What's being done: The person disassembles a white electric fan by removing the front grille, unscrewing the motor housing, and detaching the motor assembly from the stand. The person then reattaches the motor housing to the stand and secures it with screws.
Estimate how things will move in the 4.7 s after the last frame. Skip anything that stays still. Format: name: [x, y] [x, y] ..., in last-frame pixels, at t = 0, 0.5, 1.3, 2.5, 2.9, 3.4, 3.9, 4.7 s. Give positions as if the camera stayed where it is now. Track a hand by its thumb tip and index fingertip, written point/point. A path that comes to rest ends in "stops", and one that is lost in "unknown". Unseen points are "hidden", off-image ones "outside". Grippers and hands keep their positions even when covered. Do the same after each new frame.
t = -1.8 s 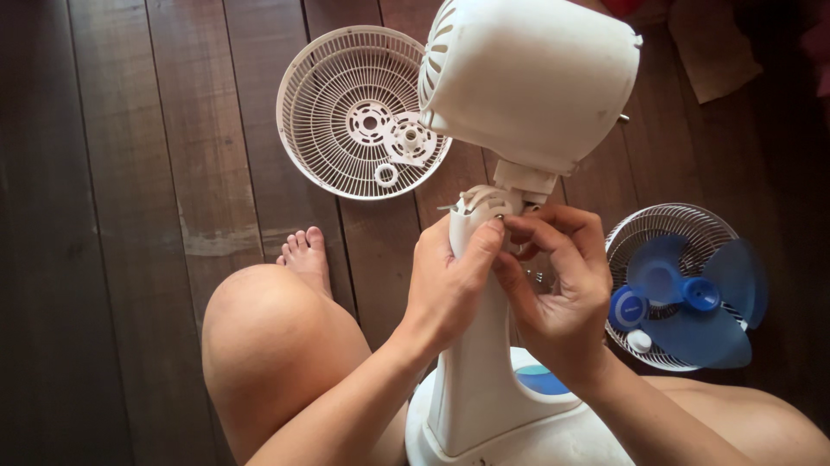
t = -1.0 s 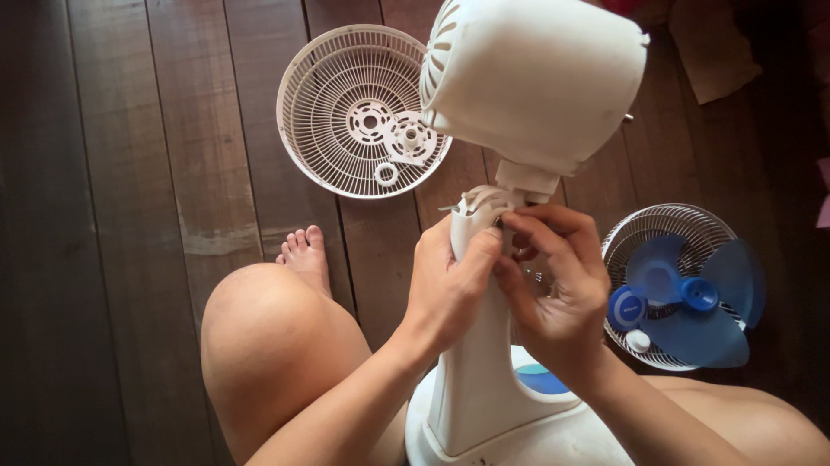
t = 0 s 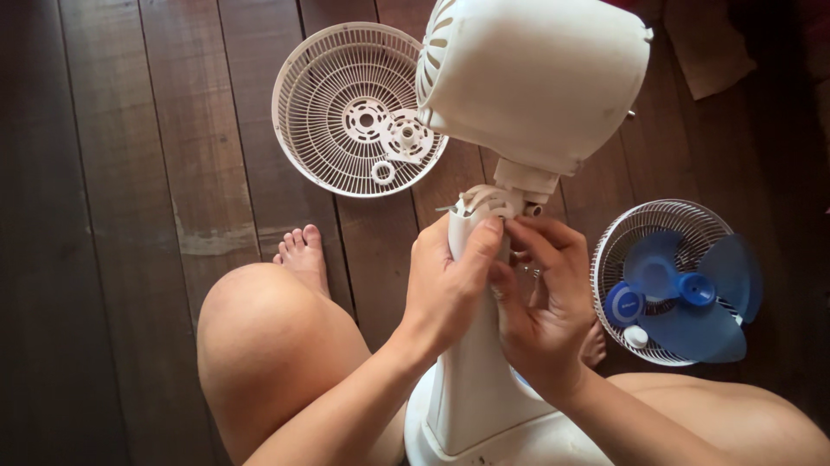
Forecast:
white fan body (motor housing and stand): [506, 194] [497, 192] [561, 195] [771, 49] [715, 63] [641, 96] [573, 130] [580, 140]
grey power cord with plug: hidden hidden hidden [486, 262] [423, 261] [397, 268] stops
left hand: [494, 220]/[507, 222] [493, 214]/[501, 223] [557, 258]/[569, 209] [456, 256]/[480, 231] [405, 264]/[409, 256] [392, 268]/[387, 250] [384, 195]/[384, 168] [500, 204]/[531, 109]
right hand: [490, 266]/[513, 226] [489, 266]/[504, 236] [594, 216]/[593, 167] outside [744, 81]/[813, 76] [612, 115]/[625, 116] [551, 156]/[555, 163] [565, 176]/[574, 161]

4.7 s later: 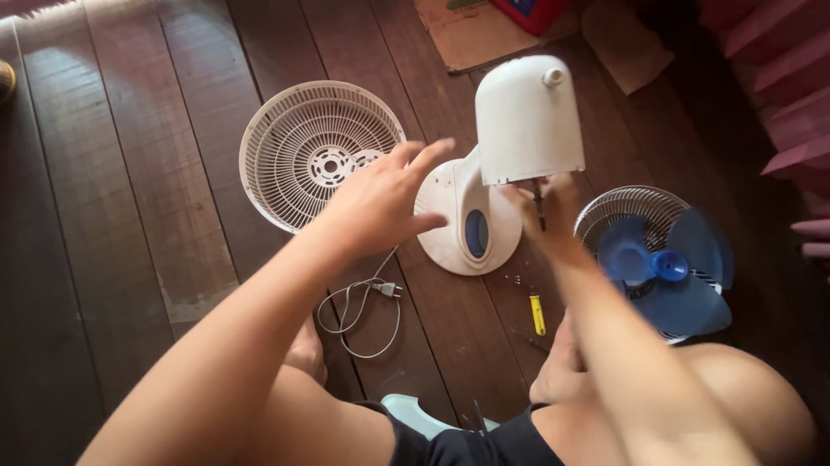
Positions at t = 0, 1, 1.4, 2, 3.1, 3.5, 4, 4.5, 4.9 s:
white fan body (motor housing and stand): [512, 155] [497, 173] [490, 180] [503, 186] [499, 184] [495, 168] stops
left hand: [444, 225]/[449, 139] [477, 199]/[489, 82] [471, 214]/[481, 89] [489, 222]/[519, 94] [460, 243]/[485, 109] [473, 308]/[503, 245] outside/[654, 334] [443, 134]/[410, 55] [356, 104]/[354, 78]
right hand: [508, 189]/[513, 174] [548, 171]/[557, 110] [515, 228]/[557, 123] [539, 219]/[567, 96] [553, 214]/[556, 103] [583, 193]/[579, 147] [565, 262]/[573, 237] [654, 169]/[607, 53] [442, 141]/[423, 94]

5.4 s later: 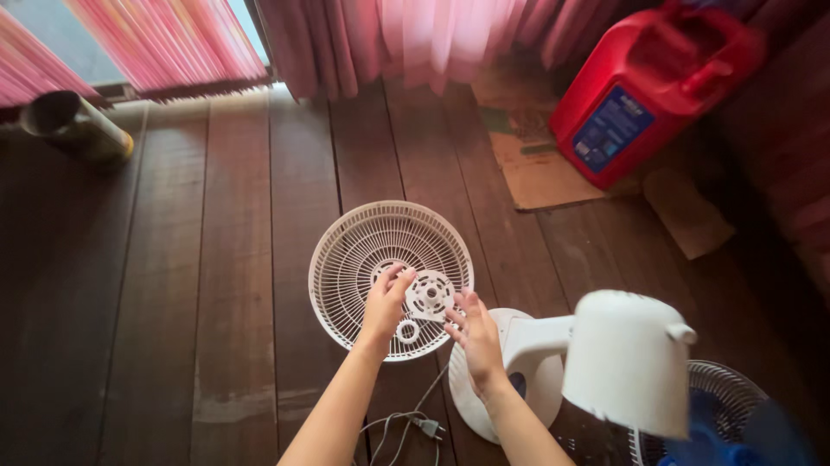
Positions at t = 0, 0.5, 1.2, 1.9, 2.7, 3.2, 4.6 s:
round white perforated motor cover plate: [429, 294] [433, 304] [427, 286] [566, 424] outside outside [616, 448]
left hand: [408, 273]/[402, 266] [405, 289]/[401, 287] [402, 287]/[399, 284] [488, 411]/[478, 382] outside outside [557, 434]/[572, 396]
right hand: [477, 296]/[465, 290] [448, 299]/[448, 297] [415, 315]/[437, 287] outside/[642, 417] outside outside [665, 464]/[680, 449]

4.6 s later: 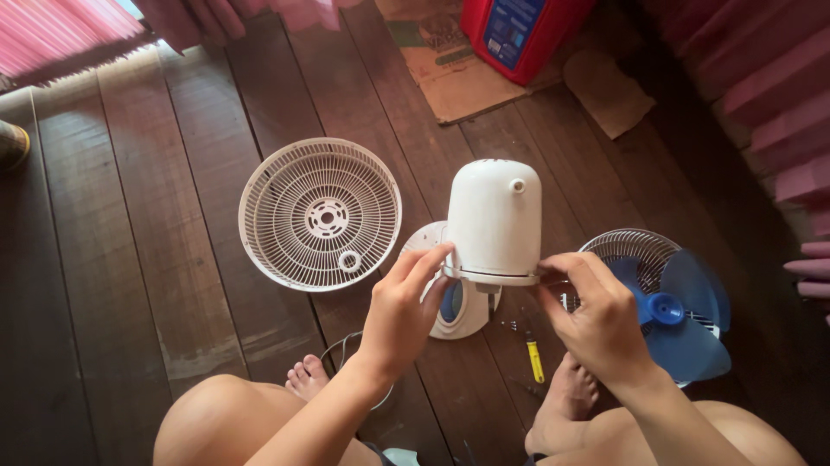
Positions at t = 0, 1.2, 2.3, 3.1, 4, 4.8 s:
left hand: [448, 280]/[449, 242] [454, 281]/[453, 224] [455, 280]/[461, 228] [457, 276]/[458, 219] [466, 289]/[468, 167] [472, 282]/[458, 162]
right hand: [539, 284]/[545, 267] [534, 287]/[544, 189] [528, 292]/[538, 178] [517, 286]/[535, 171] [532, 288]/[528, 167] [578, 340]/[592, 342]

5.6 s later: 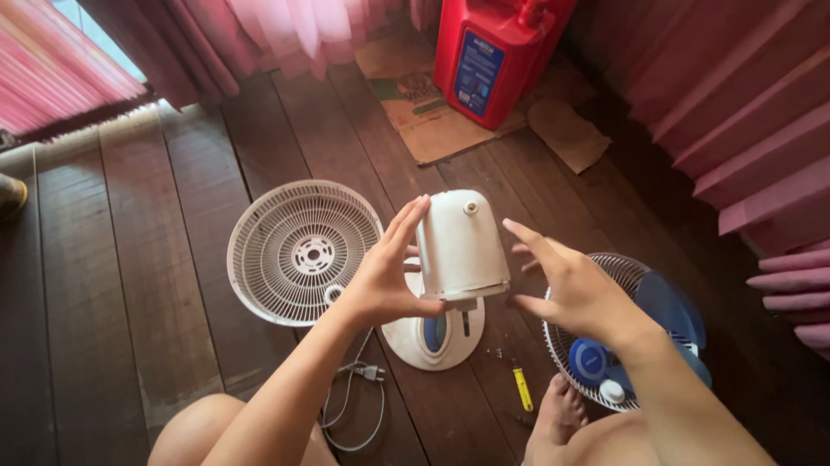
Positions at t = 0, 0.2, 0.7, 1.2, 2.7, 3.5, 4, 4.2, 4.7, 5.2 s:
white fan body (motor housing and stand): [456, 265] [458, 262] [460, 262] [461, 256] [460, 248] [444, 239] [443, 238] [449, 237] [464, 248] [463, 240]
round white perforated motor cover plate: [467, 294] [466, 292] [471, 292] [468, 287] [468, 279] [452, 255] [449, 256] [454, 255] [470, 270] [472, 264]
left hand: [443, 307]/[428, 196] [443, 306]/[425, 195] [445, 311]/[429, 197] [448, 306]/[431, 201] [456, 292]/[433, 206] [466, 249]/[400, 182] [468, 251]/[411, 186] [469, 259]/[406, 189] [449, 293]/[419, 198] [443, 264]/[432, 213]
right hand: [506, 301]/[500, 213] [506, 292]/[498, 222] [514, 294]/[513, 268] [511, 291]/[513, 266] [501, 286]/[505, 209] [493, 261]/[492, 205] [492, 253]/[487, 205] [500, 246]/[485, 202] [495, 251]/[516, 195] [502, 245]/[521, 197]

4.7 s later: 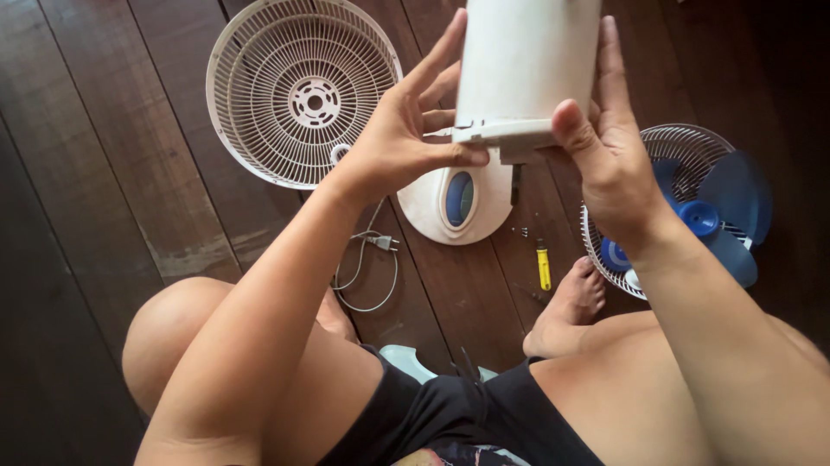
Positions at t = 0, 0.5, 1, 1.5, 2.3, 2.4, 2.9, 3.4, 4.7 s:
white fan body (motor housing and stand): [512, 104] [512, 91] [518, 94] [503, 103] [509, 93] [510, 95] [511, 90] [500, 58] [637, 133]
round white perforated motor cover plate: [516, 137] [519, 128] [521, 139] [512, 145] [512, 135] [514, 140] [514, 134] [520, 92] [665, 200]
left hand: [483, 168]/[454, 17] [477, 126]/[470, 44] [470, 116]/[471, 61] [463, 125]/[456, 58] [474, 109]/[455, 51] [476, 114]/[456, 55] [474, 108]/[454, 50] [488, 137]/[455, 22] [598, 205]/[597, 111]
right hand: [567, 109]/[607, 20] [583, 98]/[613, 26] [539, 129]/[609, 33] [577, 105]/[589, 36] [562, 129]/[596, 36] [560, 134]/[591, 37] [554, 118]/[617, 17] [571, 56]/outside [729, 163]/[764, 50]

